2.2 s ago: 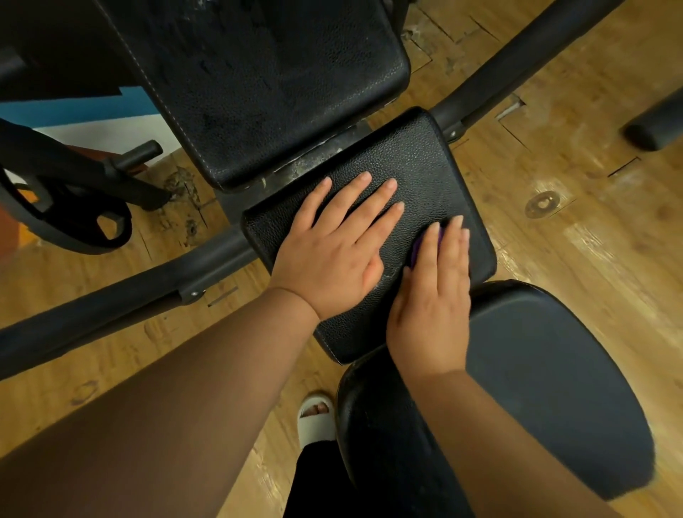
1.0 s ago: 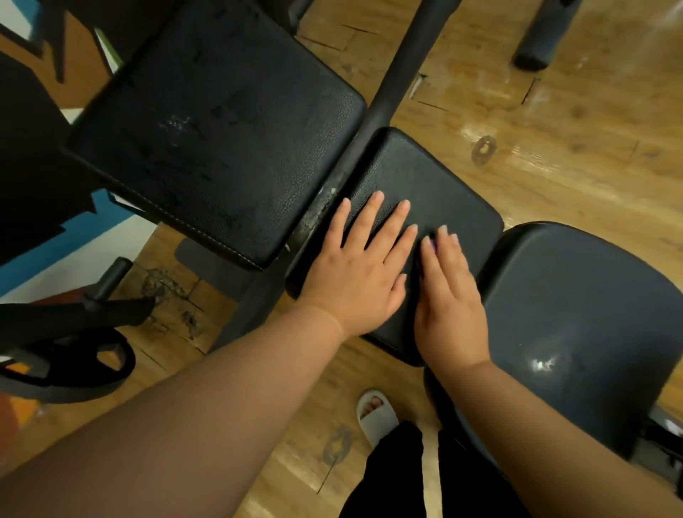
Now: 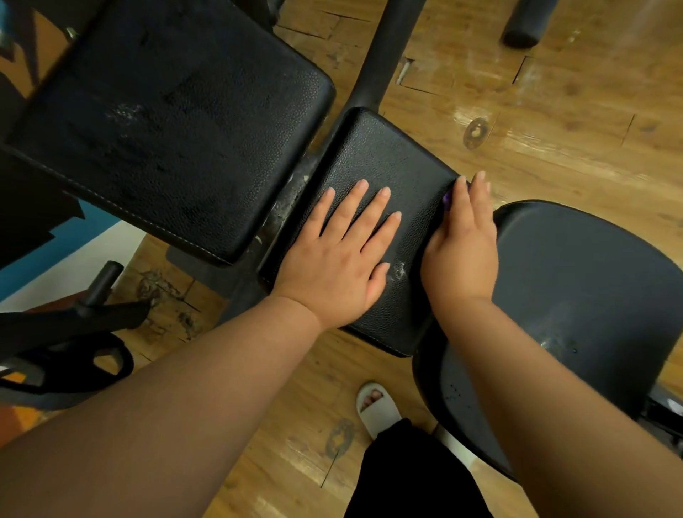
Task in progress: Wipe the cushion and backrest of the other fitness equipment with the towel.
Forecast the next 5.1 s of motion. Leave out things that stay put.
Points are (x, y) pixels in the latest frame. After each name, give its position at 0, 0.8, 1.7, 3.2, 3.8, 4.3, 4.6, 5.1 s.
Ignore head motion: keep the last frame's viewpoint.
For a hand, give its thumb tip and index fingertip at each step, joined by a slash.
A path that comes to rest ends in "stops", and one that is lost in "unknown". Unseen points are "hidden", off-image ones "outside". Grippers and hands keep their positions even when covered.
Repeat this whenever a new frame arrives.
purple and black towel: (449, 200) (461, 198) (424, 238) hidden hidden hidden hidden hidden
left hand: (380, 258)/(386, 207) (380, 255)/(384, 209) (376, 257)/(380, 212) (341, 255)/(361, 219) (339, 260)/(354, 224) (299, 235)/(321, 194) stops
right hand: (452, 218)/(464, 177) (458, 215)/(473, 176) (422, 263)/(430, 220) (374, 298)/(379, 256) (401, 281)/(415, 245) (345, 304)/(332, 266) (333, 291)/(324, 252) (347, 299)/(339, 259)

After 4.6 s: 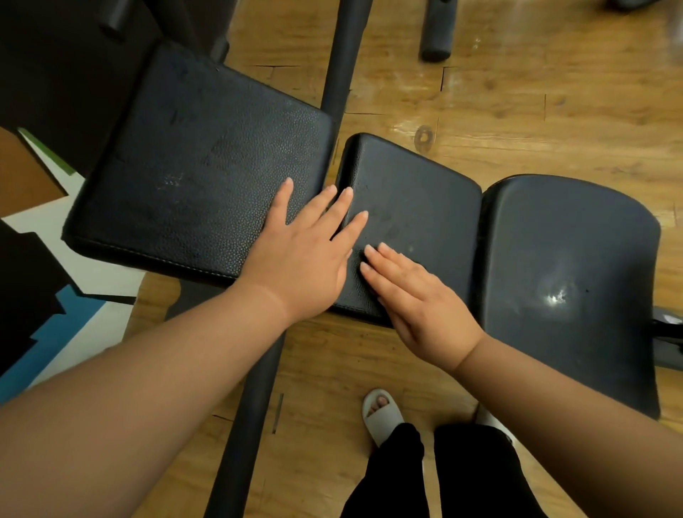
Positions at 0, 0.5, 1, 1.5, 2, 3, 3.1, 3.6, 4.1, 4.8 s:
left hand: (343, 246)/(349, 212) (344, 247)/(350, 211) (343, 245)/(350, 209) (345, 240)/(348, 205) (358, 250)/(342, 215) (383, 172)/(350, 133) stops
right hand: (385, 292)/(366, 260) (397, 296)/(380, 263) (394, 288)/(374, 259) (391, 270)/(370, 243) (384, 220)/(361, 195) (383, 127)/(358, 119) (383, 127)/(361, 128) (373, 131)/(354, 130) (358, 126)/(348, 134) (375, 122)/(360, 128)

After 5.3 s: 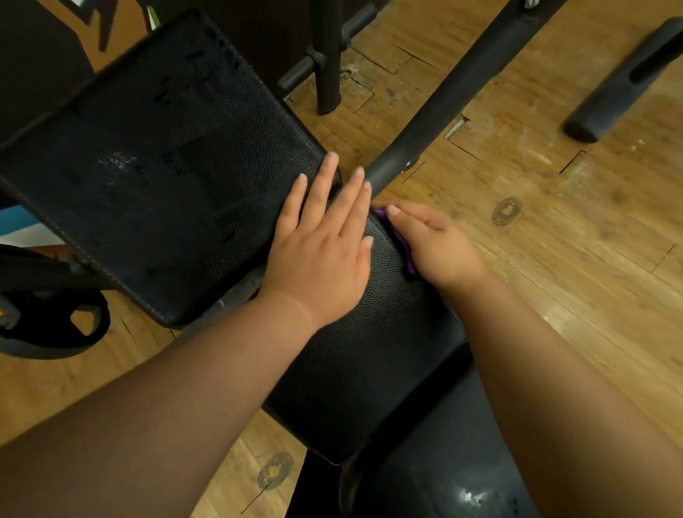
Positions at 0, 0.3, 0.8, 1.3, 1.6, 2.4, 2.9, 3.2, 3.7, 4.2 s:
purple and black towel: (399, 244) (402, 242) (395, 231) (384, 220) (386, 221) (387, 223) (396, 232) (397, 234) (400, 240) (404, 242)
left hand: (366, 228)/(355, 174) (368, 230)/(357, 176) (369, 232)/(356, 179) (367, 232)/(356, 181) (366, 232)/(356, 179) (373, 236)/(368, 181) (379, 247)/(378, 191) stops
right hand: (389, 204)/(365, 202) (389, 211)/(372, 222) (384, 199)/(362, 209) (385, 216)/(354, 196) (388, 223)/(364, 192) (389, 229)/(378, 205) (399, 238)/(378, 224) (396, 234)/(373, 235) (406, 236)/(384, 244) (404, 245)/(390, 242)

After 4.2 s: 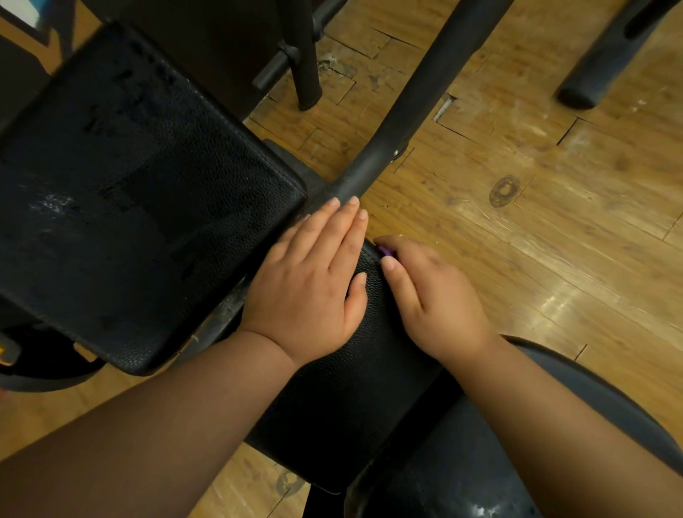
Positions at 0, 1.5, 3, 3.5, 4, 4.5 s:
purple and black towel: (385, 252) (398, 271) (415, 281) (421, 287) (427, 292) (425, 290)
left hand: (356, 265)/(352, 206) (354, 261)/(357, 212) (399, 276)/(368, 210) (399, 280)/(376, 214) (399, 281)/(380, 220) (399, 281)/(380, 221)
right hand: (384, 258)/(372, 252) (395, 280)/(383, 242) (418, 290)/(403, 251) (424, 288)/(399, 263) (424, 259)/(396, 284) (439, 264)/(403, 287)

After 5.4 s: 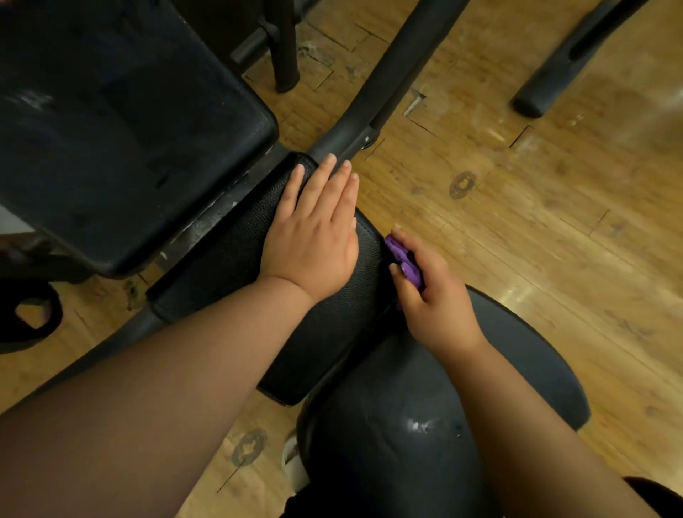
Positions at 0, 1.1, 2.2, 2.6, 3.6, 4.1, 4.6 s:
purple and black towel: (404, 263) (192, 324) (173, 318) (165, 317) (176, 314) (161, 305) (178, 307)
left hand: (350, 215)/(345, 173) (135, 346)/(123, 294) (151, 318)/(131, 283) (164, 310)/(138, 278) (149, 298)/(154, 280) (155, 284)/(150, 286) (122, 296)/(161, 291)
right hand: (394, 268)/(393, 228) (202, 313)/(186, 261) (214, 296)/(202, 261) (198, 298)/(211, 253) (204, 305)/(214, 252) stops

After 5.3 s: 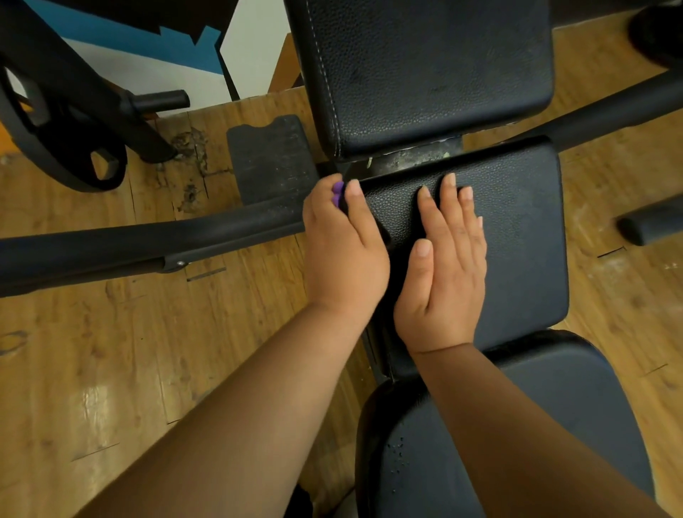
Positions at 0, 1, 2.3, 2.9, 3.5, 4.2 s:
purple and black towel: (339, 197) (353, 226) (349, 233) (356, 228) (357, 280) (356, 273)
left hand: (349, 186)/(347, 180) (325, 176)/(350, 175) (362, 236)/(324, 196) (369, 231)/(323, 190) (350, 257)/(361, 237) (353, 243)/(359, 224)
right hand: (430, 230)/(428, 187) (392, 229)/(420, 182) (414, 218)/(415, 172) (418, 218)/(415, 172) (415, 222)/(416, 173) (415, 223)/(415, 174)

